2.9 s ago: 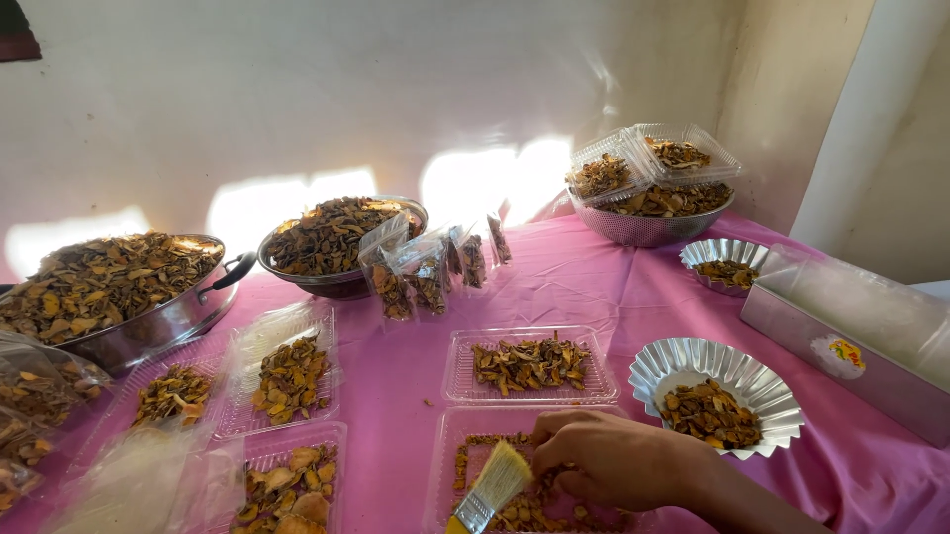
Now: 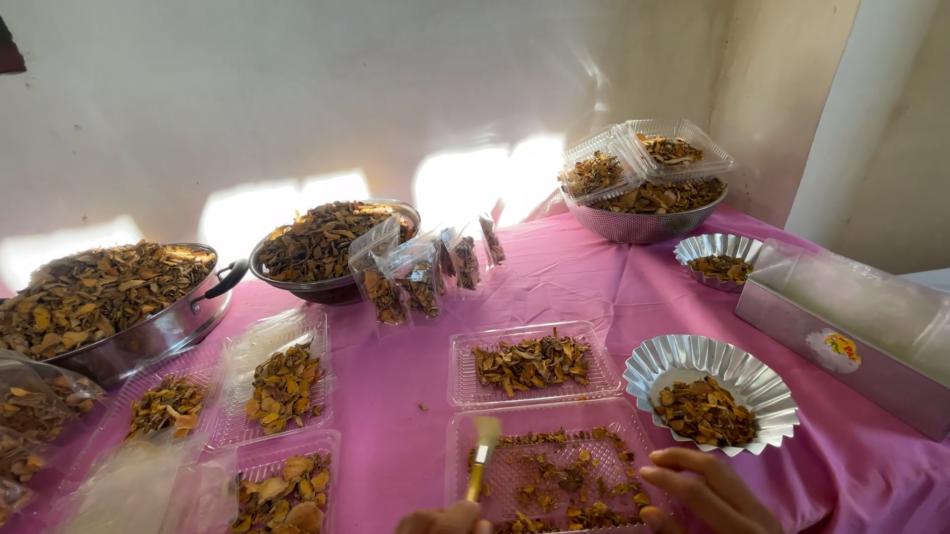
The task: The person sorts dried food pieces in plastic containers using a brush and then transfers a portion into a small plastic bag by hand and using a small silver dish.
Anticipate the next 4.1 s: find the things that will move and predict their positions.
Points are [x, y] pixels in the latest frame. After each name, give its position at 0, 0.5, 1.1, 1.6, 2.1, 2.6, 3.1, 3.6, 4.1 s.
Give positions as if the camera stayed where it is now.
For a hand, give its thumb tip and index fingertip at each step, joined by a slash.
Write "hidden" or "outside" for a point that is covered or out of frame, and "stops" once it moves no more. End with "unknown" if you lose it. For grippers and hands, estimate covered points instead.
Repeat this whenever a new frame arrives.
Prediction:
yellow-handled paintbrush: hidden [494, 485] [538, 505] [562, 508] [567, 501] [522, 478] [570, 461] [592, 442] [552, 428]
small pile of dried food bits: [564, 479] [564, 479] [549, 469] [555, 463] [557, 460] [560, 458] [546, 478] [550, 478] [557, 467]
right hand: [653, 532]/[640, 469] outside/[652, 493] outside/[653, 506] outside/[659, 516] outside/[660, 514] [646, 532]/[658, 513] [647, 531]/[658, 511] outside/[656, 511] [648, 524]/[662, 515]

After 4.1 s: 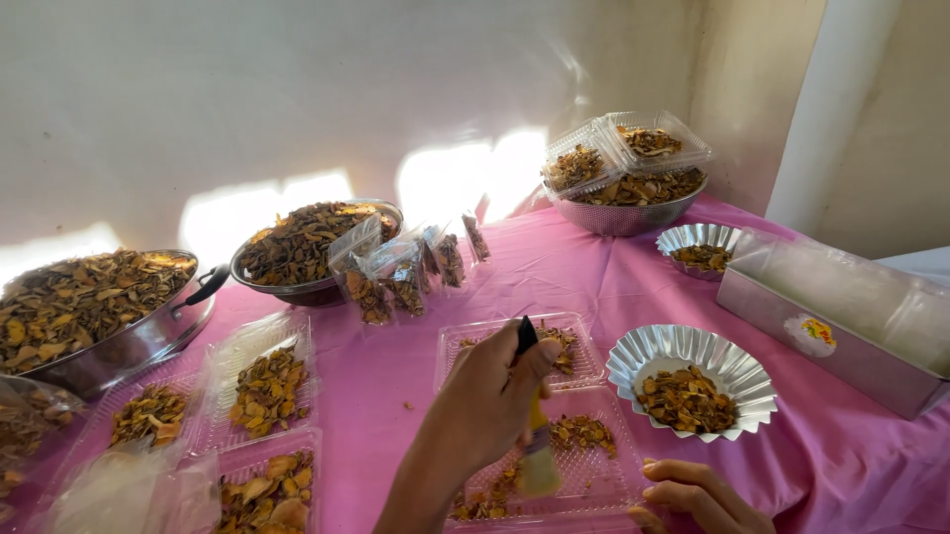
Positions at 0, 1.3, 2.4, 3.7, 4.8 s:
yellow-handled paintbrush: [534, 412] [491, 441] [484, 434] [484, 400] [530, 395]
small pile of dried food bits: [543, 452] [541, 450] [545, 447] [550, 437] [564, 433]
left hand: [561, 348]/[557, 373] [541, 392]/[508, 417] [532, 382]/[511, 394] [512, 346]/[496, 366] [546, 342]/[539, 364]

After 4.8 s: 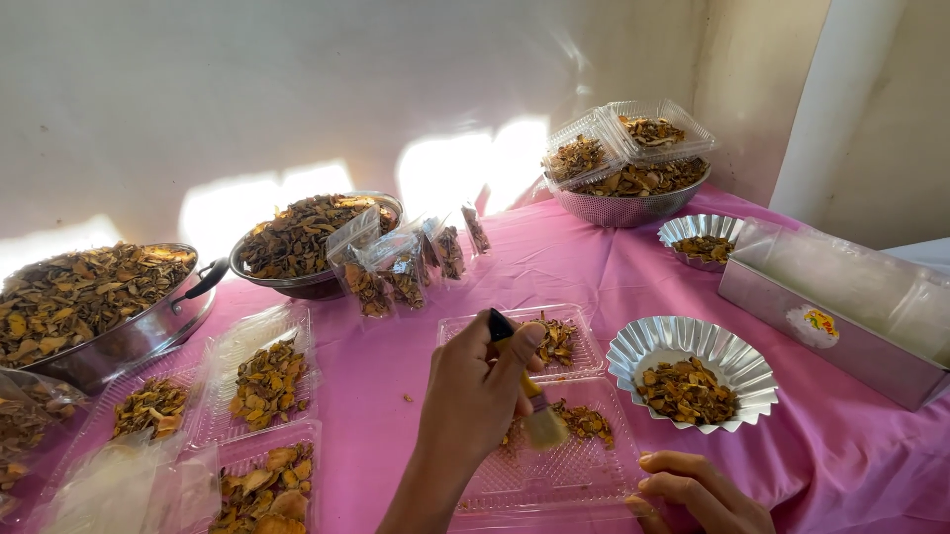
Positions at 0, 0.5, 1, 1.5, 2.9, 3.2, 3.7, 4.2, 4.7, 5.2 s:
yellow-handled paintbrush: [528, 386] [566, 385] [565, 383] [491, 365] [487, 404] [517, 403] [476, 374] [512, 364] [507, 359] [467, 365]
small pile of dried food bits: [564, 424] [559, 424] [556, 422] [546, 419] [547, 419] [552, 417] [543, 422] [544, 418] [537, 417] [515, 413]
left hand: [545, 333]/[538, 355] [567, 330]/[574, 363] [561, 338]/[567, 363] [508, 348]/[492, 348] [503, 351]/[500, 364] [530, 344]/[525, 369] [491, 334]/[484, 335] [523, 353]/[512, 344] [516, 349]/[516, 346] [464, 334]/[469, 323]
right hand: [632, 492]/[642, 492] [637, 494]/[641, 492] [636, 491]/[640, 490] [633, 495]/[642, 491] [633, 491]/[641, 492] [633, 494]/[642, 492] [618, 479]/[618, 450] [582, 420]/[566, 420] [540, 427]/[539, 422] [547, 402]/[539, 413]

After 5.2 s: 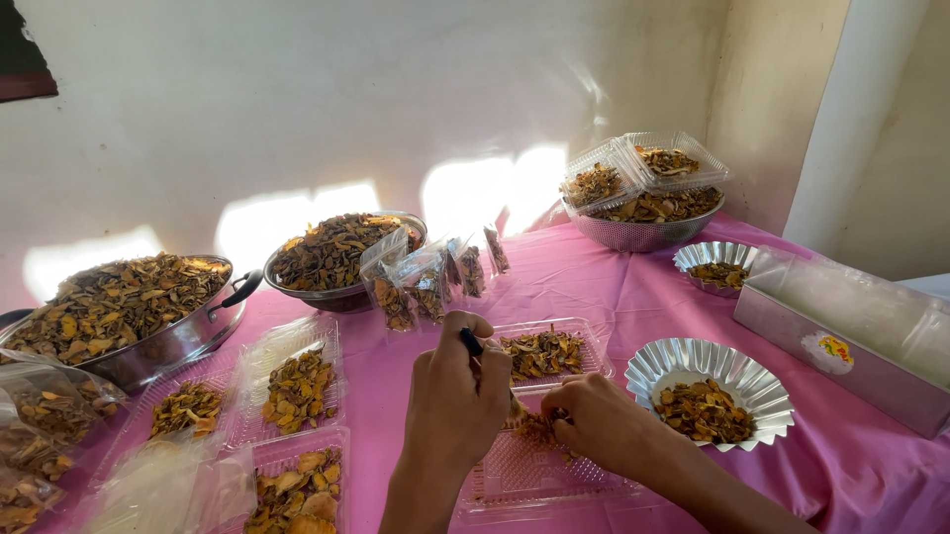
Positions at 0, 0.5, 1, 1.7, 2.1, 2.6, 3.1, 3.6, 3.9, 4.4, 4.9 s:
yellow-handled paintbrush: [493, 378] [497, 378] [487, 376] [478, 460] [443, 440] [460, 448] [456, 448] [465, 434] [492, 447] [505, 446] [481, 450]
small pile of dried food bits: [537, 427] [557, 427] [525, 428] [544, 425] [548, 422] [548, 422] [541, 423] [542, 425] [555, 427] stops
left hand: [491, 348]/[495, 338] [505, 360]/[506, 349] [496, 358]/[493, 348] [459, 456]/[476, 443] [418, 457]/[424, 435] [428, 448]/[439, 434] [430, 453]/[432, 439] [457, 436]/[470, 424] [488, 446]/[500, 436] [511, 443]/[512, 437] [475, 456]/[479, 446]
right hand: [566, 419]/[557, 431] [698, 400]/[677, 406] [530, 416]/[533, 432] [524, 405]/[523, 405] [533, 407]/[528, 408] [675, 408]/[681, 414] [563, 422]/[551, 428] [577, 415]/[564, 429] [577, 450]/[580, 441] [577, 433]/[590, 453] [559, 417]/[554, 421]

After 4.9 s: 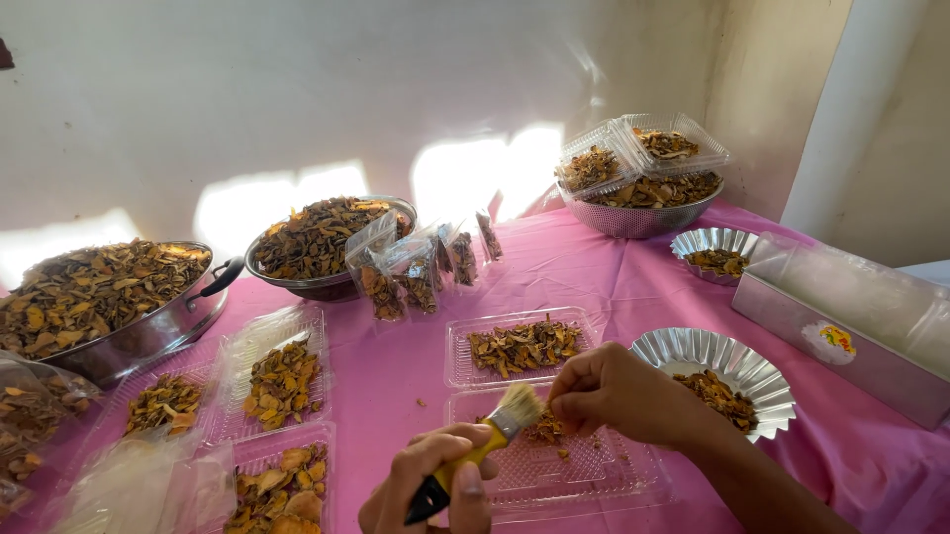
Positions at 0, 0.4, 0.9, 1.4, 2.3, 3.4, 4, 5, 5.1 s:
yellow-handled paintbrush: [475, 449] [483, 449] [471, 454] [442, 450] [470, 435] [569, 445] [577, 419] [577, 407] [549, 402]
small pile of dried food bits: [549, 427] [549, 427] [549, 427] [549, 427] [545, 420] [574, 411] [515, 415] [513, 415] [585, 404]
left hand: [469, 457]/[472, 446] [458, 469]/[466, 450] [448, 461]/[454, 445] [434, 448]/[436, 438] [482, 447]/[489, 421] [566, 436]/[577, 438] [578, 414]/[577, 419] [585, 389]/[580, 403] [562, 387]/[558, 400]
right hand: [555, 410]/[550, 414] [551, 396]/[544, 399] [583, 396]/[585, 407] [660, 377]/[695, 391] [600, 416]/[582, 433] [647, 470]/[635, 465] stops

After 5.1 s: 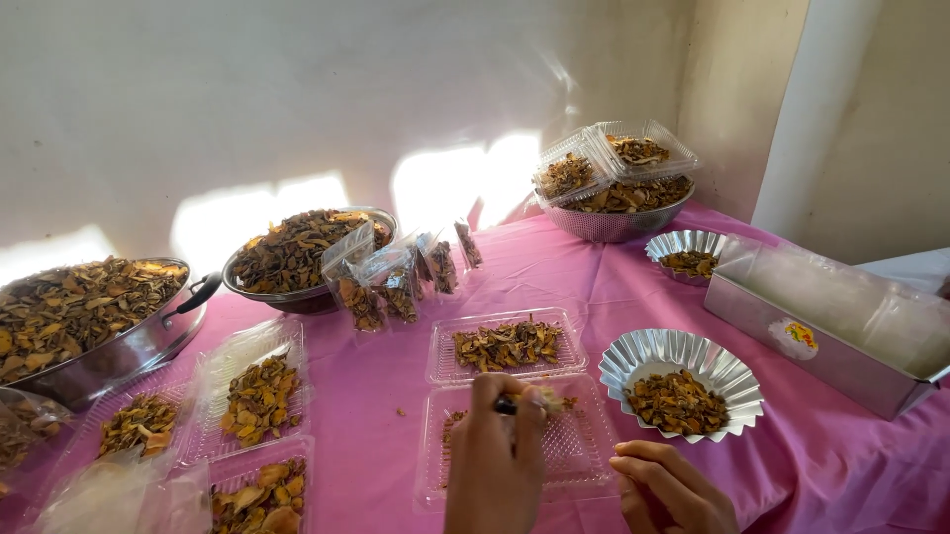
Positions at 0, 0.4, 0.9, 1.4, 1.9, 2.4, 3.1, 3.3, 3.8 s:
yellow-handled paintbrush: [525, 405] [534, 400] [526, 410] [537, 412] [463, 429] [502, 405] [466, 385] [467, 387] [455, 386]
small pile of dried food bits: [552, 405] [554, 409] [556, 414] [473, 413] [519, 411] [528, 414] [507, 409] stops
left hand: [537, 390]/[534, 403] [538, 394]/[541, 411] [530, 408]/[528, 407] [542, 411]/[533, 409] [452, 394]/[458, 417] [504, 374]/[499, 396] [475, 353]/[465, 372] [467, 364]/[465, 373] [463, 372]/[468, 377]
right hand: [623, 473]/[612, 467] [614, 481]/[603, 463] [603, 472]/[601, 469] [604, 477]/[599, 468] [608, 479]/[599, 466] [603, 472]/[597, 466] [542, 420]/[537, 423] [536, 416]/[541, 429] [527, 419]/[508, 400]

